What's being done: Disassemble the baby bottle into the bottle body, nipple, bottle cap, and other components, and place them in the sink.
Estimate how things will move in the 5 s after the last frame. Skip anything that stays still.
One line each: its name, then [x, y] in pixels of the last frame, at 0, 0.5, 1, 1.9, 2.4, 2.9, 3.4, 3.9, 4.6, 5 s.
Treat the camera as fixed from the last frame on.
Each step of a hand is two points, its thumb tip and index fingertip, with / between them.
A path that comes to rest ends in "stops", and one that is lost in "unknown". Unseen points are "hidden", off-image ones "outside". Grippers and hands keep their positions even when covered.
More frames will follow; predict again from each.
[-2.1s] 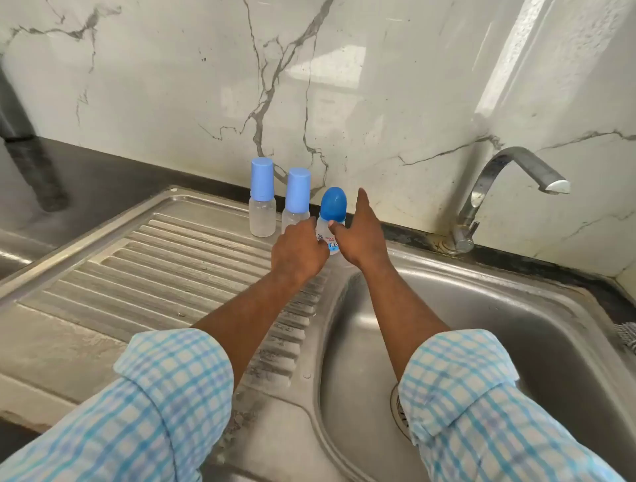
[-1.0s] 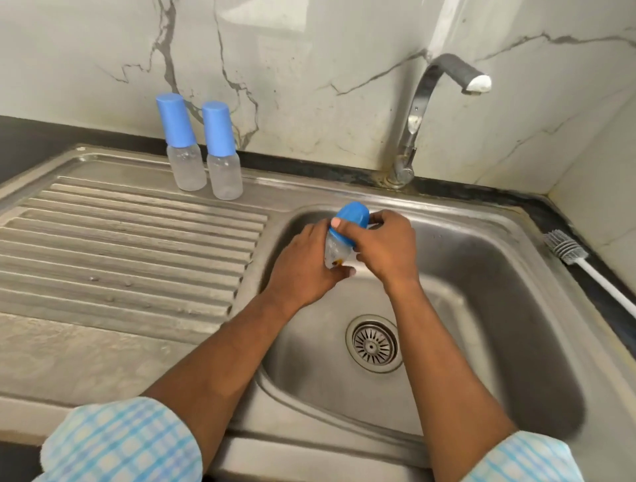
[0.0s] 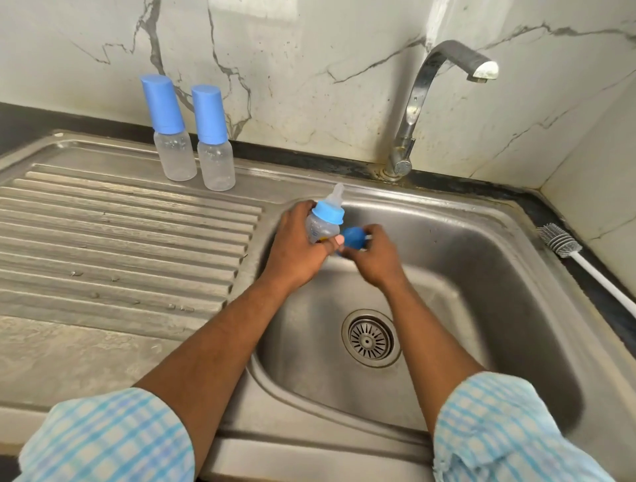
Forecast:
printed clear baby bottle body: [321, 230] [324, 232] [341, 246] [346, 259] [344, 256] [346, 256] [358, 266] [354, 275] [360, 287] [360, 287]
dark blue domed cap: [354, 238] [317, 286] [321, 291] stops
bright blue screw ring: [328, 212] [332, 215] [351, 227] [354, 227] [351, 224] [377, 204] [390, 200] [387, 202] [369, 236] [365, 239]
clear nipple: [336, 195] [341, 199] [358, 212] [360, 208] [356, 206] [385, 187] [392, 185] [391, 187] [390, 231] [384, 236]
left hand: [341, 238]/[319, 205] [341, 239]/[326, 214] [363, 259]/[341, 231] [360, 264]/[356, 233] [359, 259]/[354, 233] [360, 268]/[350, 238] [361, 271]/[355, 245] [351, 284]/[351, 239] [381, 267]/[368, 224] [371, 255]/[363, 219]
right hand: [338, 250]/[359, 234] [323, 294]/[326, 272] [358, 236]/[375, 211] [369, 236]/[400, 183] [371, 226]/[394, 187] [368, 213]/[393, 176] [377, 204]/[413, 163] [376, 206]/[409, 165] [365, 243]/[391, 227] [382, 240]/[380, 223]

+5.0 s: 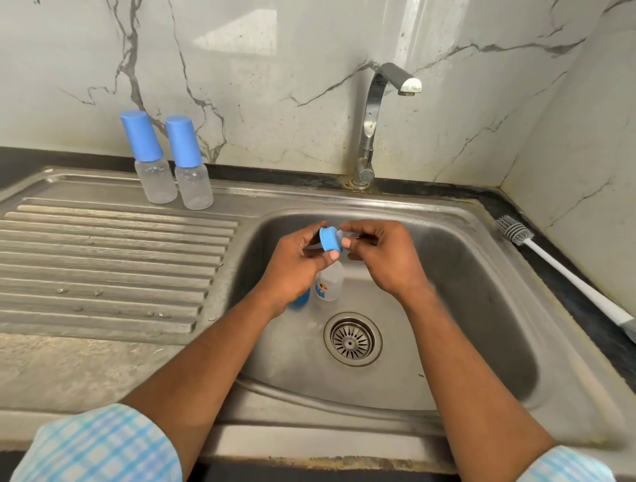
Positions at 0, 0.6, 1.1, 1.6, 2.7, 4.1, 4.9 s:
bright blue screw ring: [330, 241] [330, 245] [332, 236] [333, 246] [336, 248] [336, 243] [378, 252]
clear nipple: [347, 237] [343, 243] [350, 229] [349, 238] hidden [323, 240] [355, 243]
left hand: [336, 255]/[328, 223] [334, 262]/[328, 228] [327, 234]/[334, 228] [327, 239]/[336, 239] [337, 264]/[338, 231] [335, 248]/[337, 227] [363, 254]/[355, 241]
right hand: [345, 240]/[342, 225] [342, 240]/[339, 236] [350, 242]/[347, 215] [343, 238]/[345, 237] [345, 244]/[344, 239] [347, 236]/[349, 228] [370, 256]/[384, 239]

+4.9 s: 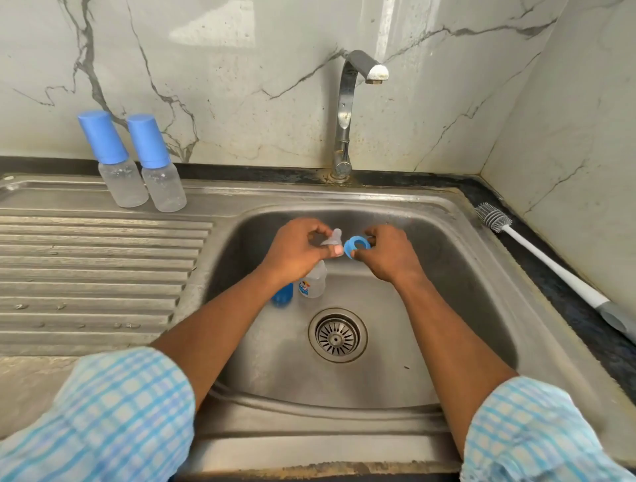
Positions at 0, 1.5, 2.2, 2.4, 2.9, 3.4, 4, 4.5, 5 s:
bright blue screw ring: [357, 246] [357, 286] stops
clear nipple: [333, 238] [336, 285] stops
plain clear baby bottle body: [164, 188] [164, 188] [164, 188] [162, 187] [191, 184] [327, 257] [310, 277] [325, 287] [324, 285]
tall light blue cap: [148, 140] [148, 140] [148, 140] [145, 141] [181, 136] [350, 220] [387, 232] [376, 294] [377, 300]
light blue screw ring: hidden hidden hidden hidden hidden hidden [321, 258] [333, 270] [336, 267]
clear nipple: hidden hidden hidden hidden hidden hidden [330, 245] [340, 258] [347, 254]
left hand: [341, 249]/[334, 236] [315, 241]/[318, 232] [152, 201]/[145, 197] [155, 196]/[144, 186] [207, 203]/[188, 180] [336, 278]/[317, 247] [321, 299]/[305, 269] [333, 309]/[321, 268] [335, 307]/[320, 270]
right hand: [350, 251]/[364, 233] [337, 250]/[342, 249] [203, 199]/[206, 178] [179, 204]/[195, 174] [198, 189]/[209, 186] [325, 231]/[355, 216] [372, 245]/[393, 218] [387, 304]/[384, 284] [373, 262]/[378, 236]

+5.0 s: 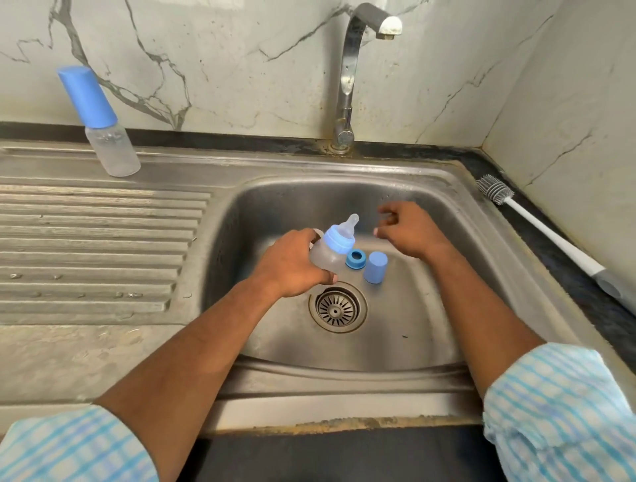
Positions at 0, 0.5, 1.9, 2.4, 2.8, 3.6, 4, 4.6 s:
plain clear baby bottle body: [327, 256] [331, 252] [339, 268] [349, 270] [399, 269] [412, 261] [415, 271] [415, 271]
light blue screw ring: [339, 238] [331, 227] [345, 230] [389, 209] [402, 214] [415, 201] [355, 218] [342, 211]
clear nipple: [350, 225] [336, 213] [347, 210] [399, 197] [412, 205] [425, 196] [372, 212] [364, 208]
left hand: [338, 278]/[323, 242] [339, 268]/[334, 243] [354, 274]/[349, 248] [361, 286]/[357, 257] [401, 288]/[391, 256] [407, 276]/[403, 233] [351, 262]/[334, 208] [347, 219]/[344, 198]
right hand: [375, 235]/[379, 209] [320, 234]/[339, 228] [359, 236]/[376, 174] [379, 225]/[388, 204] [390, 225]/[405, 210] [404, 206]/[424, 192] [346, 229]/[361, 210] [355, 218]/[349, 196]

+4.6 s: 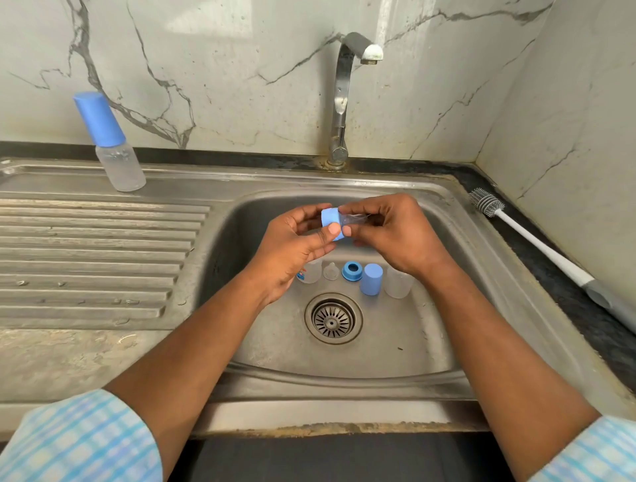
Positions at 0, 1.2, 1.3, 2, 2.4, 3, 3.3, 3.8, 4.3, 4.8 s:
light blue screw ring: [332, 223] [335, 227] [339, 227] [339, 226] [335, 225] [342, 232] [384, 225] [397, 301] [407, 309] [405, 310]
clear nipple: [353, 220] [349, 227] [350, 226] [356, 223] [347, 229] [334, 239] [333, 257] [377, 297] [386, 306] [383, 309]
left hand: [336, 230]/[334, 210] [338, 231]/[337, 211] [337, 229]/[339, 211] [334, 224]/[342, 212] [332, 224]/[338, 209] [339, 226]/[340, 227] [346, 277]/[342, 253] [375, 305]/[376, 297] [386, 310]/[384, 296] [374, 295]/[354, 284]
right hand: [345, 229]/[339, 208] [352, 222]/[344, 217] [352, 223]/[353, 218] [353, 221]/[349, 214] [352, 227]/[340, 217] [346, 239]/[348, 223] [382, 241]/[387, 215] [395, 308]/[405, 298] [409, 317]/[418, 304] [418, 303]/[423, 293]

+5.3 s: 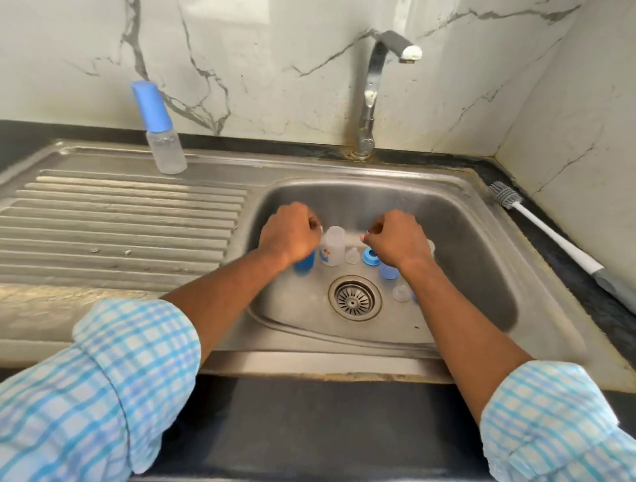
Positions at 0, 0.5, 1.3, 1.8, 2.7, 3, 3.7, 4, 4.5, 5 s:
plain clear baby bottle body: [167, 151] [167, 151] [184, 158] [298, 206] [309, 248] [297, 228] [299, 225] [317, 232] [322, 251] [326, 246]
tall light blue cap: [152, 106] [152, 106] [170, 110] [301, 165] [348, 200] [331, 252] [297, 290] stops
light blue screw ring with nipple: hidden hidden hidden hidden [321, 238] [300, 209] [303, 205] [328, 213] [338, 221] [338, 223]
left hand: [315, 229]/[319, 228] [178, 164]/[180, 156] [185, 163]/[171, 154] [316, 221]/[296, 202] [316, 269]/[309, 243] [307, 237]/[294, 218] [313, 235]/[295, 214] [332, 251]/[317, 228] [333, 264]/[335, 233] [339, 262]/[339, 240]
right hand: [365, 239]/[373, 240] [239, 184]/[237, 183] [196, 154]/[200, 153] [302, 183]/[320, 144] [347, 205]/[351, 187] [335, 261]/[337, 237] [334, 241]/[339, 221] [317, 218]/[338, 218] [341, 246]/[329, 211] [323, 238]/[338, 187]

